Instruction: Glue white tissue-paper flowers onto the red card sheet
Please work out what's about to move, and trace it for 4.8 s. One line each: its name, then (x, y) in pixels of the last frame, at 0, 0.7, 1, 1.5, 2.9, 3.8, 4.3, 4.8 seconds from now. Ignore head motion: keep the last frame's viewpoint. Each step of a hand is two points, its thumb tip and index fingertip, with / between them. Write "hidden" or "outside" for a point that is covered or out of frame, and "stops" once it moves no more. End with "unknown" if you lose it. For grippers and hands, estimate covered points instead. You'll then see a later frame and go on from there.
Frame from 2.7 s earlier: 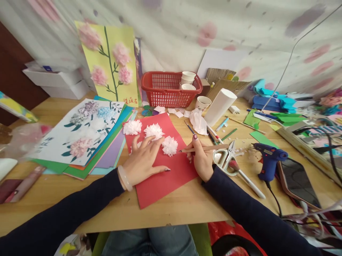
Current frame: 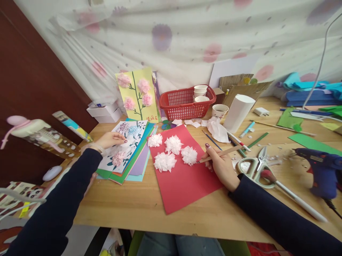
wooden craft stick: (221, 154) (220, 154) (220, 156) (213, 157) (207, 175) (201, 164) (208, 153) (204, 160)
small white tissue piece: hidden hidden (121, 139) (188, 173) hidden hidden hidden hidden
left hand: (129, 141)/(124, 140) (128, 144)/(127, 142) (127, 137)/(124, 138) (188, 170)/(187, 173) (189, 173)/(185, 151) (187, 172)/(185, 151) stops
right hand: (205, 143)/(203, 159) (204, 144)/(203, 160) (203, 145)/(202, 161) (197, 150)/(196, 162) (188, 161)/(197, 173) (186, 154)/(191, 165) (196, 142)/(195, 157) (190, 150)/(193, 163)

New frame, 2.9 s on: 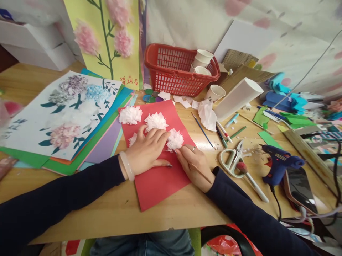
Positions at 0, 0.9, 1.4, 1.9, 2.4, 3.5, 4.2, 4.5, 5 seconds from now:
wooden craft stick: (197, 169) (191, 156) (203, 144) (196, 152) (199, 150) (218, 148) (208, 190) (221, 190) (209, 127)
left hand: (172, 161)/(171, 134) (169, 159)/(170, 135) (169, 160)/(170, 133) (168, 158)/(169, 133) (168, 159)/(168, 133) (169, 159)/(171, 132) (185, 179)/(188, 152) (183, 165)/(190, 162) (182, 170)/(187, 174)
right hand: (177, 151)/(184, 164) (176, 142)/(178, 155) (194, 129)/(183, 145) (183, 138)/(181, 152) (183, 136)/(180, 151) (211, 133)/(195, 149) (201, 178)/(190, 164) (211, 177)/(195, 167) (204, 115)/(197, 135)

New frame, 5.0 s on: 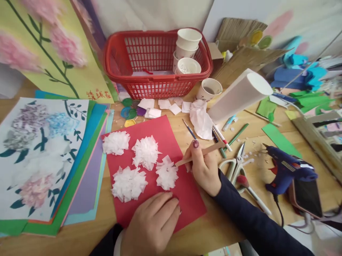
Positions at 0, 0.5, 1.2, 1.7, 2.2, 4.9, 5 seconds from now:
wooden craft stick: (200, 154) (203, 155) outside hidden hidden hidden hidden
blue hot glue gun: (289, 171) (289, 171) (289, 171) (312, 172) (204, 204) (289, 177) (289, 177)
left hand: (173, 212)/(180, 210) (176, 209)/(179, 208) (174, 215)/(180, 212) (161, 204)/(170, 190) (160, 203)/(166, 187) (143, 214)/(154, 199) (133, 215)/(144, 200)
right hand: (192, 141)/(187, 162) (204, 141)/(191, 160) outside/(309, 210) (293, 167)/(289, 172) (193, 208)/(201, 214) unknown

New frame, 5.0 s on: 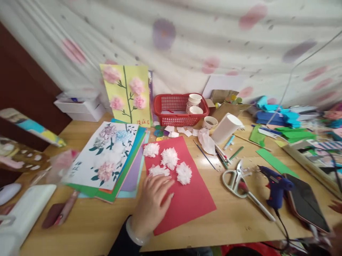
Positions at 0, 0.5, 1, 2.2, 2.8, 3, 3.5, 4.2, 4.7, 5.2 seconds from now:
wooden craft stick: hidden (258, 189) (220, 160) (201, 165) (193, 159) (189, 158) (197, 159) (200, 158) (200, 159) (196, 161)
small white tissue piece: hidden hidden (134, 161) (185, 165) hidden hidden hidden hidden hidden hidden
left hand: (165, 188)/(172, 180) (112, 156)/(111, 156) (129, 159)/(128, 161) (180, 167)/(181, 169) (176, 188)/(180, 186) (174, 188)/(181, 186) (176, 187)/(181, 187) (176, 188)/(182, 186) stops

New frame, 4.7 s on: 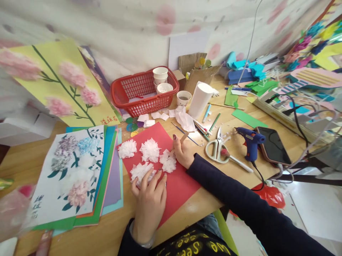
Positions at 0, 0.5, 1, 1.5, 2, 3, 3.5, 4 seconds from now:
wooden craft stick: (180, 143) (175, 146) (174, 141) (173, 139) (180, 136) (172, 138) (172, 138) (199, 151)
left hand: (163, 182)/(169, 176) (163, 183)/(169, 177) (184, 200)/(169, 175) (181, 198)/(170, 175) (180, 197)/(169, 178) (181, 196)/(168, 179) (181, 197)/(169, 178) (162, 196)/(165, 186)
right hand: (172, 137)/(172, 150) (168, 140)/(169, 153) (169, 134)/(171, 147) (164, 132)/(169, 149) (176, 126)/(172, 143) (163, 131)/(169, 148) (165, 132)/(169, 148) (194, 149)/(184, 148)

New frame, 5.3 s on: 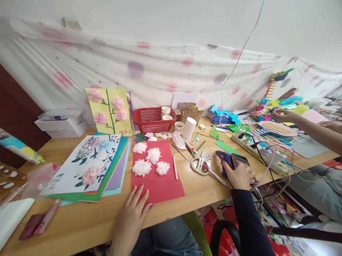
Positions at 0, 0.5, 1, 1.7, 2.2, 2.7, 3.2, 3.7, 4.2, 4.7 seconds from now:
blue hot glue gun: (226, 159) (233, 153) (162, 178) (158, 177) (155, 178) (155, 180) (155, 180) (157, 180) (157, 180) (159, 182)
left hand: (147, 202)/(150, 191) (145, 196)/(149, 189) (134, 190)/(139, 185) (133, 188)/(136, 179) (133, 188)/(136, 179) (130, 186)/(136, 178) stops
right hand: (223, 161)/(234, 161) (224, 152)/(225, 155) (157, 181)/(164, 191) (154, 181)/(166, 189) (151, 183)/(164, 190) (150, 184)/(165, 192) (150, 184)/(165, 192) (152, 185)/(168, 191) (153, 185)/(167, 191) (155, 188)/(168, 192)

